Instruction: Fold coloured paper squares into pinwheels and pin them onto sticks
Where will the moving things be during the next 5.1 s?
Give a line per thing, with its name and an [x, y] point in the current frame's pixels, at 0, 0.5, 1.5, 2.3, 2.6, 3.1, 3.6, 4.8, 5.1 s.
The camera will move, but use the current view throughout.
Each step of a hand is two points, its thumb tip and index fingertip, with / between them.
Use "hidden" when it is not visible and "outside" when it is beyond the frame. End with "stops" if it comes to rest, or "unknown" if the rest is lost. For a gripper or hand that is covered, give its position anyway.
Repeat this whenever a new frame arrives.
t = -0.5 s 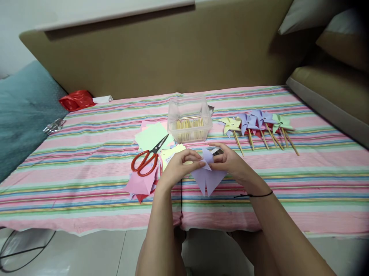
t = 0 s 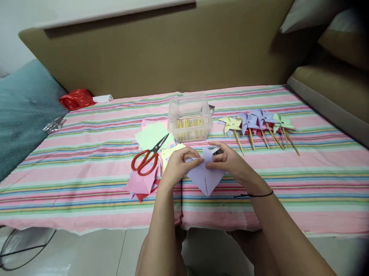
lavender paper pinwheel: [206, 169] [205, 167] [204, 160] [208, 155] [209, 154] [213, 153] [212, 153] [209, 155] [209, 155]
left hand: [206, 160]/[199, 159] [205, 158]/[200, 158] [206, 152]/[189, 141] [195, 147]/[182, 141] [200, 150]/[190, 142] [197, 156]/[202, 144] [195, 143]/[195, 141] [210, 152]/[196, 149] [210, 152]/[194, 149]
right hand: [206, 165]/[208, 144] [206, 164]/[208, 143] [207, 155]/[215, 139] [211, 151]/[220, 139] [212, 149]/[223, 138] [215, 147]/[225, 138] [214, 148]/[225, 137] [210, 152]/[218, 139] [210, 152]/[218, 139]

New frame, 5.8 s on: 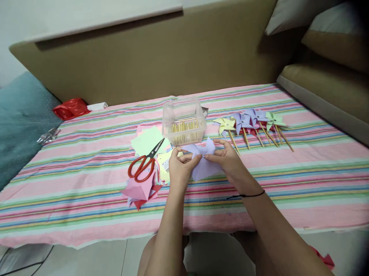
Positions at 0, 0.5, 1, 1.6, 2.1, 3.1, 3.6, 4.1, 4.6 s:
lavender paper pinwheel: [203, 158] [203, 158] [203, 158] [202, 158] [201, 160] [202, 161] [188, 151] [194, 151] [200, 149]
left hand: [204, 154]/[187, 153] [204, 154]/[188, 152] [203, 154]/[186, 151] [201, 154]/[183, 151] [200, 158]/[183, 151] [201, 158]/[183, 149] [185, 149]/[168, 150] [192, 150]/[174, 152] [201, 151]/[181, 152]
right hand: [204, 154]/[212, 140] [204, 154]/[212, 140] [204, 154]/[213, 140] [203, 154]/[212, 139] [202, 157]/[211, 141] [202, 157]/[212, 139] [211, 149]/[207, 137] [202, 154]/[202, 157] [204, 152]/[207, 152]

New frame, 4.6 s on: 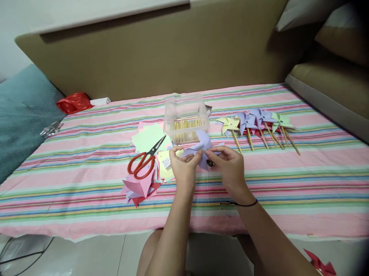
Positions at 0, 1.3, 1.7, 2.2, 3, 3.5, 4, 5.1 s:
lavender paper pinwheel: [202, 148] [204, 149] [207, 150] [209, 160] [206, 157] [185, 151] [190, 151] [196, 150]
left hand: [202, 150]/[182, 150] [202, 150]/[182, 152] [207, 151]/[189, 149] [210, 161]/[193, 153] [205, 158]/[186, 150] [183, 150]/[165, 147] [188, 151]/[169, 148] [196, 151]/[176, 148]
right hand: [206, 151]/[209, 151] [205, 149]/[223, 137] [210, 150]/[224, 137] [210, 161]/[218, 144] [211, 155]/[216, 141] [218, 157]/[215, 162] [216, 153]/[215, 159] [204, 158]/[205, 155]

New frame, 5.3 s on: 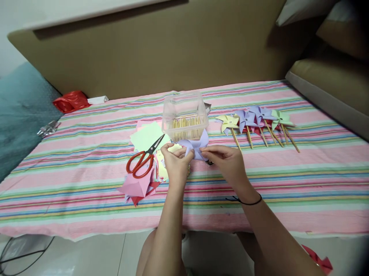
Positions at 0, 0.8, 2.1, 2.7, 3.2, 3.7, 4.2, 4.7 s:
lavender paper pinwheel: [196, 148] [199, 146] [200, 146] [203, 148] [202, 150] stops
left hand: [194, 150]/[174, 146] [200, 149]/[179, 143] [201, 149]/[179, 143] [202, 151]/[180, 143] [201, 151]/[180, 141] [202, 152]/[181, 141] [203, 151]/[184, 141] [202, 152]/[184, 142]
right hand: [202, 153]/[201, 152] [203, 152]/[202, 153] [204, 151]/[203, 154] [203, 152]/[221, 131] [202, 153]/[221, 127] [204, 152]/[222, 126] [206, 152]/[219, 131] [204, 154]/[214, 134]

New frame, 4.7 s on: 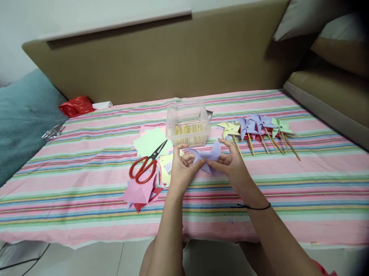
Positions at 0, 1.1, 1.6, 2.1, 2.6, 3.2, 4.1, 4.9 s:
lavender paper pinwheel: [206, 158] [153, 158] [154, 157] [177, 157] [193, 161] [193, 163] [196, 162] [201, 166]
wooden stick: hidden hidden hidden [193, 145] [202, 159] [204, 161] [207, 160] [212, 166]
left hand: [207, 159]/[188, 148] [148, 153]/[138, 154] [147, 154]/[138, 151] [173, 153]/[163, 144] [192, 155]/[181, 145] [196, 157]/[181, 144] [197, 156]/[181, 146] [197, 157]/[179, 144]
right hand: [208, 161]/[218, 141] [184, 129]/[186, 124] [183, 128]/[186, 125] [192, 148]/[193, 147] [205, 160]/[201, 160] [208, 165]/[206, 165] [208, 164]/[207, 163] [211, 165]/[207, 164]

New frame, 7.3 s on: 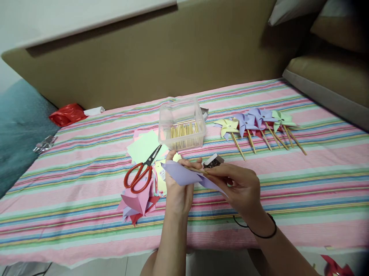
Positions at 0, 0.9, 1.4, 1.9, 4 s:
lavender paper pinwheel: [195, 176] [193, 173] [177, 153] [181, 154] [291, 118]
wooden stick: [210, 174] [217, 179] [195, 173] [197, 174] [300, 137]
left hand: [190, 170]/[174, 155] [190, 165]/[174, 155] [176, 156]/[154, 157] [181, 156]/[157, 152] [168, 164]/[165, 163]
right hand: [207, 176]/[204, 174] [205, 174]/[200, 174] [199, 178]/[197, 179] [203, 180]/[201, 179] unknown

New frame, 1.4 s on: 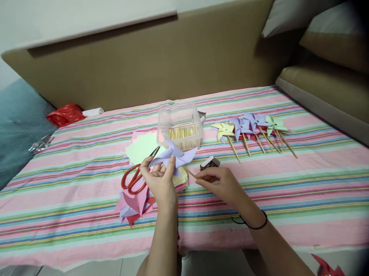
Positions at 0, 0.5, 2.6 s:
lavender paper pinwheel: [175, 155] [179, 156] [280, 123]
wooden stick: [192, 174] [193, 175] [288, 141]
left hand: [174, 157]/[152, 158] [178, 158]/[156, 154] [166, 165]/[163, 164]

